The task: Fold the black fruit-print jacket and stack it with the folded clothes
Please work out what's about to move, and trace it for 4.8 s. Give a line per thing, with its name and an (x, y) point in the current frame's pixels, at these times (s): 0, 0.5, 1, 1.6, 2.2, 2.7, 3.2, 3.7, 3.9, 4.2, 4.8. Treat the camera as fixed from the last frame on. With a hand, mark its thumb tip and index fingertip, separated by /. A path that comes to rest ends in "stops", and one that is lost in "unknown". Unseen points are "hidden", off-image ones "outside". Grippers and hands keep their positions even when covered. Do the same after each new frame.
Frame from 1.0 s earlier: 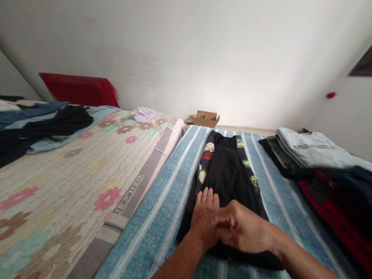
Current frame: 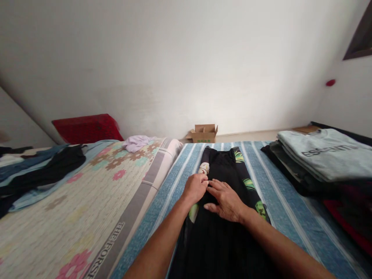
left hand: (206, 182)/(208, 185) (209, 180)/(211, 179) (210, 178)/(210, 183) (206, 174)/(208, 179) (205, 164)/(207, 167) (220, 206)/(221, 214) outside outside unknown
right hand: (205, 208)/(205, 190) (205, 210)/(203, 191) (205, 209)/(203, 191) (205, 208)/(204, 194) (205, 207)/(205, 194) (209, 206)/(206, 195) (211, 209)/(210, 197) (212, 218)/(212, 209) (212, 253)/(209, 243) outside/(211, 277) outside

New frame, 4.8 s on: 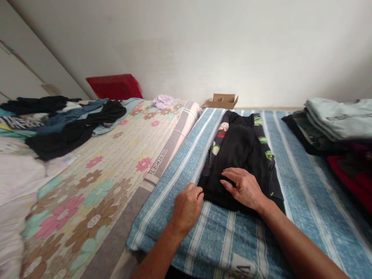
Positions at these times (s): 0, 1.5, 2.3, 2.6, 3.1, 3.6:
left hand: (200, 193)/(204, 197) (223, 218)/(222, 225) (247, 256)/(237, 254) (252, 270)/(246, 270) outside (278, 278)/outside
right hand: (222, 181)/(220, 177) (224, 181)/(222, 177) (223, 181)/(222, 177) (223, 181)/(222, 178) (222, 177)/(224, 176) (223, 172)/(226, 174)

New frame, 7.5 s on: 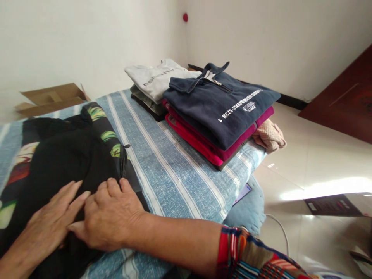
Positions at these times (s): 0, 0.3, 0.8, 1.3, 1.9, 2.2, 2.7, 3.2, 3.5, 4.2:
black fruit-print jacket: (67, 182) (67, 182) (67, 182) (67, 182) (67, 182) (67, 182) (67, 182) (55, 206) (49, 210) outside
left hand: (80, 216)/(89, 193) (81, 211)/(91, 198) (48, 224)/(58, 206) (67, 254)/(76, 229) outside outside outside/(38, 278) outside/(40, 275) outside outside
right hand: (60, 231)/(90, 195) (58, 241)/(92, 197) (60, 272)/(73, 227) outside/(77, 240) (93, 276)/outside (85, 273)/outside (74, 268)/(45, 270) (69, 275)/(36, 270) (67, 275)/(43, 264) (25, 271)/(19, 269)

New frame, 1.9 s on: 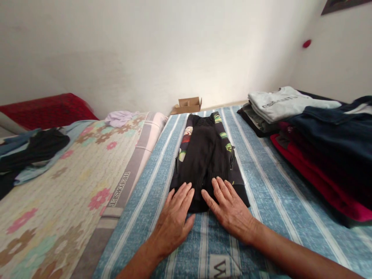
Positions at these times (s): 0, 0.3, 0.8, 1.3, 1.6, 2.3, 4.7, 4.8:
black fruit-print jacket: (207, 157) (207, 157) (207, 157) (206, 156) (205, 156) (201, 148) (205, 145) (205, 145)
left hand: (190, 212)/(195, 191) (187, 212)/(196, 190) (189, 206)/(195, 185) (189, 193)/(198, 184) (191, 194)/(199, 185) (183, 184)/(194, 183) (191, 153)/(193, 150) (190, 153)/(192, 151)
right hand: (215, 205)/(203, 193) (212, 200)/(200, 188) (208, 193)/(198, 183) (208, 194)/(198, 180) (206, 194)/(199, 180) (202, 178)/(200, 175) (198, 133)/(201, 136) (198, 133)/(201, 136)

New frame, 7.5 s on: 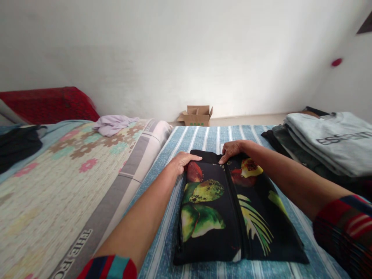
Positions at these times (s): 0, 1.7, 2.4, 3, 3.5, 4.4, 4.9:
black fruit-print jacket: (232, 203) outside outside outside outside outside (254, 275)

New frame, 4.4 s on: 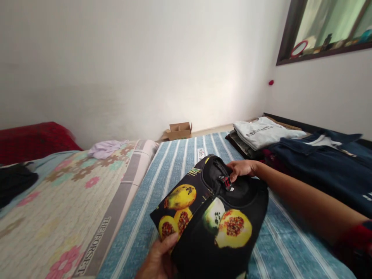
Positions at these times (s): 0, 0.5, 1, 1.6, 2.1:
right hand: (233, 185)/(224, 183) (217, 180)/(210, 181) (217, 183)/(209, 184) (202, 201)/(198, 190) unknown

